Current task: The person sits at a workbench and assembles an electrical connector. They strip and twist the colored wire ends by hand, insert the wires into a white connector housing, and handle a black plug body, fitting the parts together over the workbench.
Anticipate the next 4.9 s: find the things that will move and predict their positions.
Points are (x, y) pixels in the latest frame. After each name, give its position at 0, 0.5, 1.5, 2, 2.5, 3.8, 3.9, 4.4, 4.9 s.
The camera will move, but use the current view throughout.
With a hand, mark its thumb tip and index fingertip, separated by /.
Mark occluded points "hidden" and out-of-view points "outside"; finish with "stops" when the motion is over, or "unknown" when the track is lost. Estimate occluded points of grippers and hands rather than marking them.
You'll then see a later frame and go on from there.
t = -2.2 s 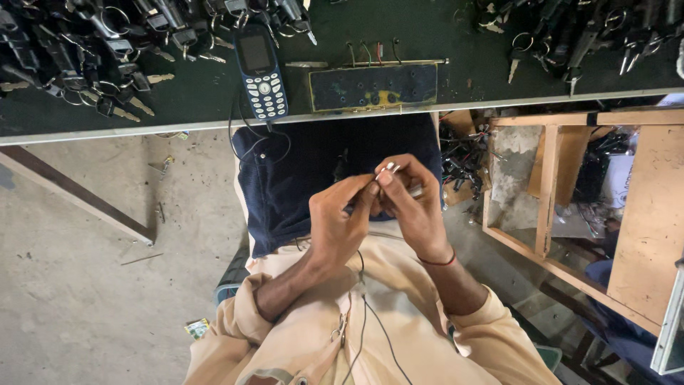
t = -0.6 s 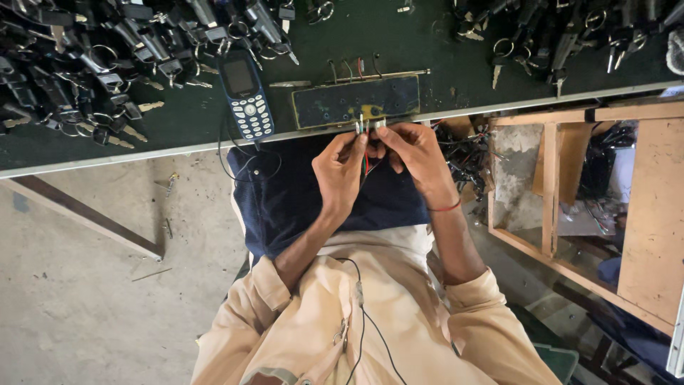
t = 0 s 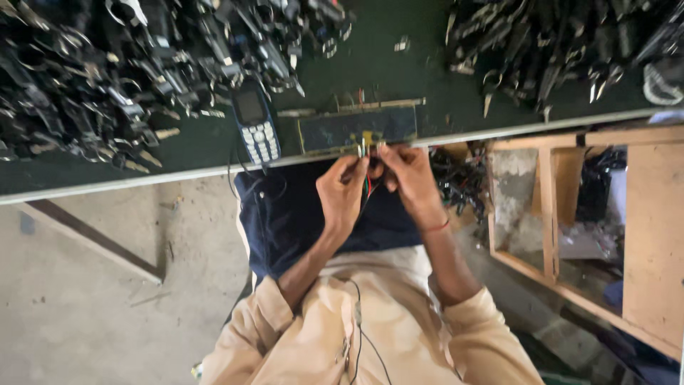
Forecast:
black ignition switch with wired cable: (369, 189) (376, 206) (367, 205) (360, 204) (361, 195) (421, 228) (428, 228) (426, 224) (412, 211)
black-headed keys on a ring: hidden hidden hidden hidden hidden (447, 230) (451, 231) (496, 201) (439, 199)
left hand: (365, 160)/(365, 158) (356, 174)/(355, 174) (346, 166)/(343, 172) (345, 162)/(345, 170) (347, 163)/(351, 169) (430, 242)/(425, 224) (436, 244)/(431, 225) (436, 243)/(434, 211) (420, 227)/(420, 198)
right hand: (383, 147)/(374, 158) (370, 164)/(367, 166) (371, 162)/(368, 164) (379, 158)/(368, 167) (337, 187)/(331, 179) (448, 235)/(446, 222) (463, 235)/(456, 220) (491, 219)/(515, 170) (446, 201)/(456, 161)

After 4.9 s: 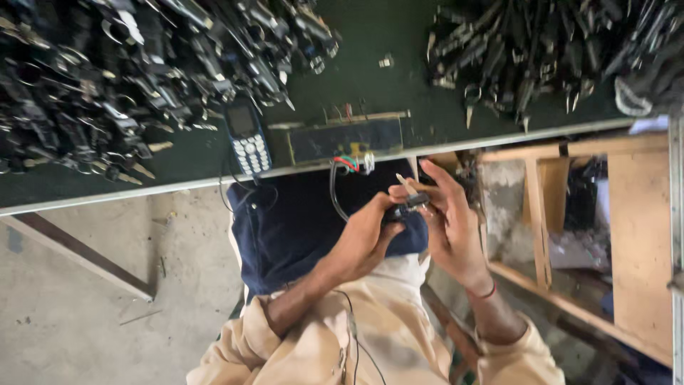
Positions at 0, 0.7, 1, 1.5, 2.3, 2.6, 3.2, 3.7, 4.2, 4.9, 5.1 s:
black ignition switch with wired cable: (393, 213) (358, 158) (334, 122) hidden hidden hidden hidden hidden hidden hidden hidden
black ignition switch with wired cable: hidden hidden hidden hidden hidden (587, 2) (599, 64) (337, 191) (338, 209) (350, 220) (339, 221)
left hand: (402, 230)/(400, 200) outside (334, 163)/(371, 150) (313, 207)/(321, 169) (347, 257)/(356, 241) (342, 260)/(350, 244) (351, 242)/(352, 206) (337, 192)/(353, 189) (332, 213)/(352, 213) (353, 224)/(355, 216) (347, 219)/(349, 213)
right hand: (424, 202)/(431, 163) (586, 214)/(570, 191) (637, 211)/(616, 188) (534, 80)/(551, 66) outside outside (570, 59)/(583, 46) (362, 235)/(356, 226) (345, 232)/(330, 228) (368, 202)/(365, 199) (357, 209)/(356, 206)

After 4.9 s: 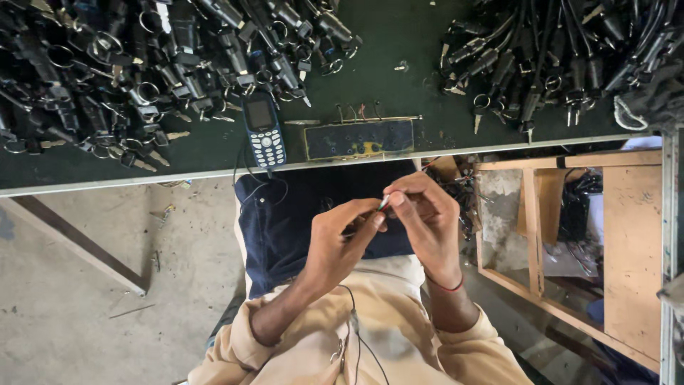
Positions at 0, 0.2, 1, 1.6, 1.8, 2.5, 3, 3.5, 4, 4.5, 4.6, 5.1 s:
black ignition switch with wired cable: (376, 212) (365, 212) (365, 219) (360, 221) (356, 220) (348, 213) (355, 205) (369, 221) (364, 219) (368, 214) (366, 208) (375, 216)
left hand: (378, 216)/(381, 208) (372, 211)/(374, 206) (365, 216)/(371, 212) (361, 221)/(365, 214) (354, 219)/(360, 213) (341, 210)/(350, 207) (342, 194)/(348, 198) (365, 217)/(368, 215) (362, 212)/(364, 215) (371, 213)/(373, 206) (369, 207)/(372, 206) (372, 177)/(371, 181)
right hand: (396, 196)/(392, 192) (385, 201)/(383, 199) (379, 212)/(376, 206) (371, 206)/(367, 202) (359, 208)/(359, 205) (380, 220)/(369, 206) (379, 217)/(365, 201) (389, 204)/(383, 192) (375, 213)/(375, 193) (395, 190)/(389, 194) (398, 194)/(389, 184) (406, 168)/(393, 174)

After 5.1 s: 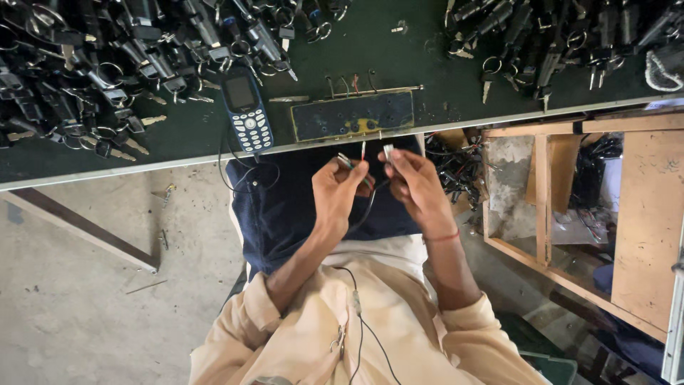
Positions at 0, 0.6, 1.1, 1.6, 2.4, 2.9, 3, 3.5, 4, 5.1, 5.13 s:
black ignition switch with wired cable: (366, 205) (371, 192) (368, 187) (365, 187) (362, 188) (355, 190) (355, 190) (356, 196) (348, 194) (369, 227) (385, 226)
left hand: (361, 163)/(361, 167) (366, 153)/(366, 155) (366, 152)/(366, 153) (364, 150)/(365, 152) (352, 148)/(348, 162) (347, 143)/(347, 154) (347, 141)/(347, 150) (338, 148)/(334, 166) (339, 141)/(342, 159) (336, 199)/(339, 183) (345, 216)/(351, 196)
right hand: (397, 154)/(384, 159) (400, 149)/(387, 155) (388, 146)/(378, 154) (385, 142)/(378, 152) (366, 143)/(361, 150) (364, 144)/(358, 150) (364, 144)/(358, 149) (364, 146)/(358, 150) (351, 190)/(338, 178) (397, 233)/(387, 224) (400, 234)/(390, 227)

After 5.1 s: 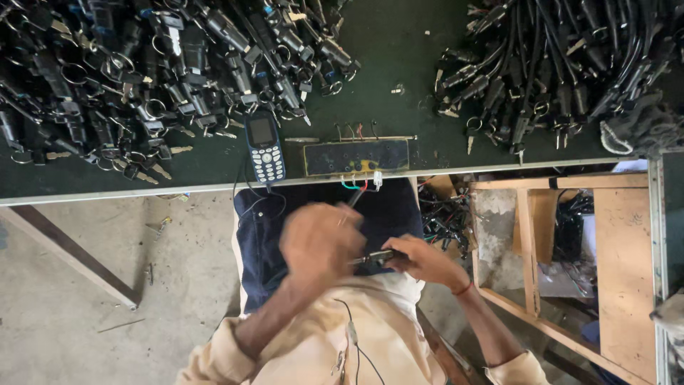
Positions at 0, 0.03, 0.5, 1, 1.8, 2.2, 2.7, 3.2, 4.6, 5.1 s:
black ignition switch with wired cable: (369, 257) (384, 257) (381, 253) (386, 235) (386, 235) (391, 236) (401, 265) (394, 278) outside outside
black-headed keys on a ring: hidden hidden (400, 254) (495, 204) (407, 222) (410, 225) (419, 238) (380, 211) (381, 22) (381, 22)
left hand: (344, 225)/(347, 210) (351, 240)/(358, 222) (386, 265)/(376, 253) (395, 254)/(392, 228) (395, 251)/(391, 226) (395, 251)/(396, 233) (414, 282)/(414, 258) (394, 291)/(417, 276) (338, 231)/(347, 226) (347, 252)/(355, 248)
right hand: (393, 268)/(384, 258) (396, 269)/(386, 262) (410, 268)/(398, 247) (494, 214)/(495, 180) (403, 223)/(402, 193) (413, 229)/(420, 192) (423, 252)/(421, 217) (407, 313)/(398, 265) unknown

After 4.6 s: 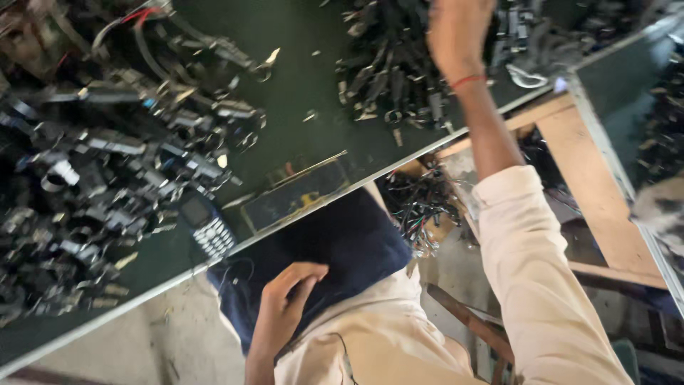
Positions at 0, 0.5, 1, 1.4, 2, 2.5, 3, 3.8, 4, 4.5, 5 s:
black ignition switch with wired cable: hidden hidden (471, 57) (324, 241) (359, 250) (351, 253) (356, 251) (342, 256) (331, 257) (334, 259) (337, 263)
left hand: (315, 278)/(322, 270) (330, 297)/(337, 289) (333, 292)/(337, 279) (328, 226)/(338, 203) (364, 250)/(371, 256) (348, 250)/(352, 246) (352, 240)/(361, 232) (340, 244)/(341, 233) (324, 239)/(326, 219) (329, 250)/(326, 237) (343, 261)/(340, 247)

